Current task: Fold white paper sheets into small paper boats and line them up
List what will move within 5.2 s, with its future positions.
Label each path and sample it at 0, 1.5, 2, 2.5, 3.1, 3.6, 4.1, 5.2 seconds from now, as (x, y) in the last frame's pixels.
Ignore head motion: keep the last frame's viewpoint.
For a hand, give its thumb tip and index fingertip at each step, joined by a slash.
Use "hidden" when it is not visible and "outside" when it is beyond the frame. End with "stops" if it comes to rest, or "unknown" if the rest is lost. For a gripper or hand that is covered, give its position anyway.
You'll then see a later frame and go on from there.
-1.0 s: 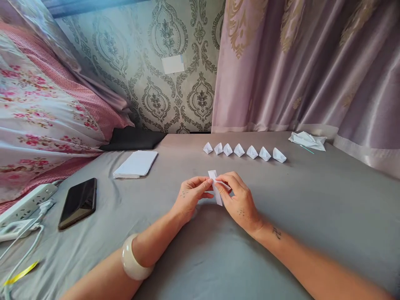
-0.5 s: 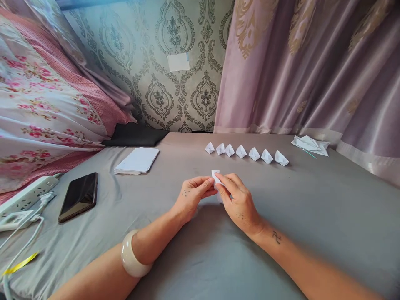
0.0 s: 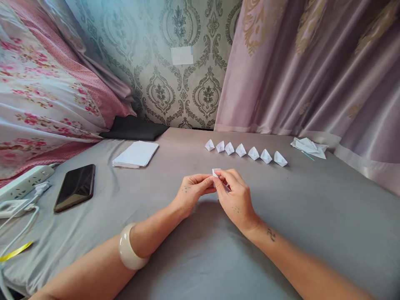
white folded paper: (216, 174) (218, 196) (213, 193) (215, 189) (214, 190) (210, 195) stops
left hand: (216, 177)/(221, 176) (215, 176)/(217, 178) (208, 174)/(210, 177) (210, 171)/(212, 174) (212, 176)/(211, 178) (211, 177)/(208, 182) (211, 177)/(211, 182) (212, 176)/(212, 180)
right hand: (218, 178)/(213, 173) (217, 175)/(214, 182) (211, 178)/(210, 184) (214, 171)/(209, 178) (214, 173)/(213, 176) (211, 179)/(211, 180) (216, 181)/(210, 183) (212, 178)/(208, 182)

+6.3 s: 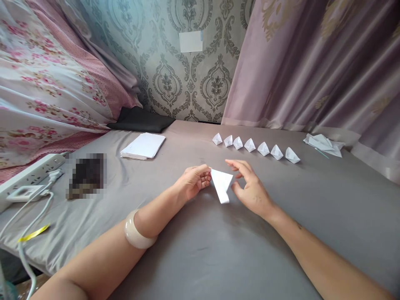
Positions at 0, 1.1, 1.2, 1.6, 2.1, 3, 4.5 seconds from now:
white folded paper: (221, 182) (224, 175) (225, 175) (227, 175) (227, 180) (225, 178) (225, 173)
left hand: (212, 171)/(212, 171) (222, 168)/(223, 170) (222, 169)/(225, 170) (224, 170)/(230, 173) (225, 170)/(228, 170) (221, 167)/(224, 175) (228, 178)/(232, 172)
right hand: (235, 182)/(224, 163) (230, 172)/(230, 173) (232, 173)/(230, 173) (230, 170)/(228, 170) (229, 171)/(227, 173) (233, 174)/(222, 173) (232, 174)/(226, 177)

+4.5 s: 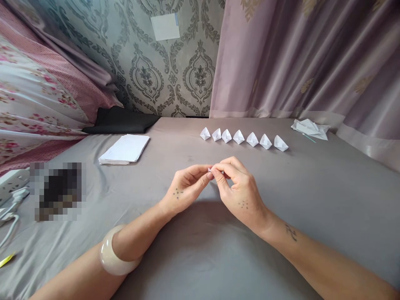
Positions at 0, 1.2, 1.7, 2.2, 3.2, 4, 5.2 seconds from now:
white folded paper: (211, 171) (210, 187) (210, 187) (208, 186) (214, 189) (214, 194) (218, 179)
left hand: (213, 176)/(218, 169) (208, 169)/(207, 173) (209, 167)/(209, 172) (208, 166)/(206, 171) (211, 170)/(211, 170) (207, 174)/(205, 179) (215, 174)/(216, 174)
right hand: (218, 171)/(211, 175) (216, 174)/(206, 168) (216, 173)/(208, 168) (214, 173)/(205, 168) (211, 172)/(207, 173) (210, 177)/(212, 183) (219, 165)/(222, 169)

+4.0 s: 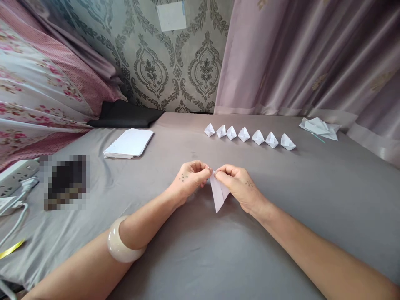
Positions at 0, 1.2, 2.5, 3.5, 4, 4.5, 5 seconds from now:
white folded paper: (219, 191) (223, 177) (215, 180) (212, 175) (209, 177) (210, 182) (213, 180)
left hand: (212, 171)/(209, 175) (220, 171)/(221, 171) (211, 177)/(211, 178) (216, 174)/(218, 164) (212, 174)/(214, 168) (219, 174)/(215, 174) (220, 174)/(219, 174)
right hand: (215, 174)/(216, 180) (225, 162)/(227, 166) (219, 174)/(215, 175) (224, 176)/(214, 168) (219, 164)/(216, 165) (220, 165)/(220, 172) (220, 165)/(218, 170)

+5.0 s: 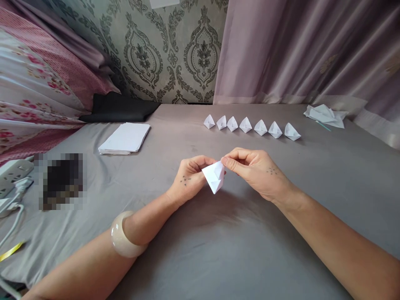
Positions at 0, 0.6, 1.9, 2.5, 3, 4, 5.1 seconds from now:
left hand: (221, 169)/(221, 169) (214, 166)/(212, 167) (206, 175)/(211, 175) (198, 181)/(208, 177) (191, 185)/(199, 185) (203, 188)/(209, 184) (208, 180)/(209, 182)
right hand: (221, 160)/(220, 165) (218, 171)/(217, 166) (226, 177)/(217, 175) (235, 185)/(219, 180) (242, 196)/(224, 192) (241, 191)/(231, 194) (219, 187)/(217, 184)

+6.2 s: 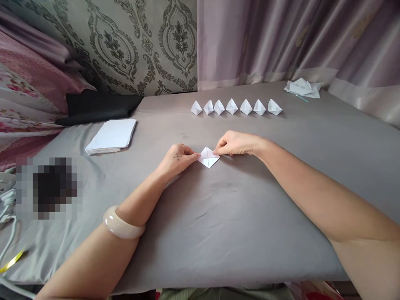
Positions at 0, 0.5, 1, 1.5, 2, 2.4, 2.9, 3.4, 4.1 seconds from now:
white folded paper: (208, 157) (208, 158) (208, 158) (209, 158) (208, 159) (206, 160) (208, 160) (216, 167) (213, 163)
left hand: (201, 156)/(195, 161) (200, 156)/(193, 164) (198, 155)/(195, 161) (197, 158)/(209, 159) (190, 163)/(205, 163) (183, 163)/(197, 163) (184, 156)/(193, 156) (213, 170)/(205, 158) (210, 154)/(206, 147)
right hand: (214, 155)/(220, 158) (215, 156)/(223, 158) (216, 156)/(225, 158) (218, 157)/(225, 157) (207, 154)/(204, 157) (205, 153)/(200, 154) (208, 154)/(209, 155) (215, 163)/(210, 156) (214, 157)/(217, 156)

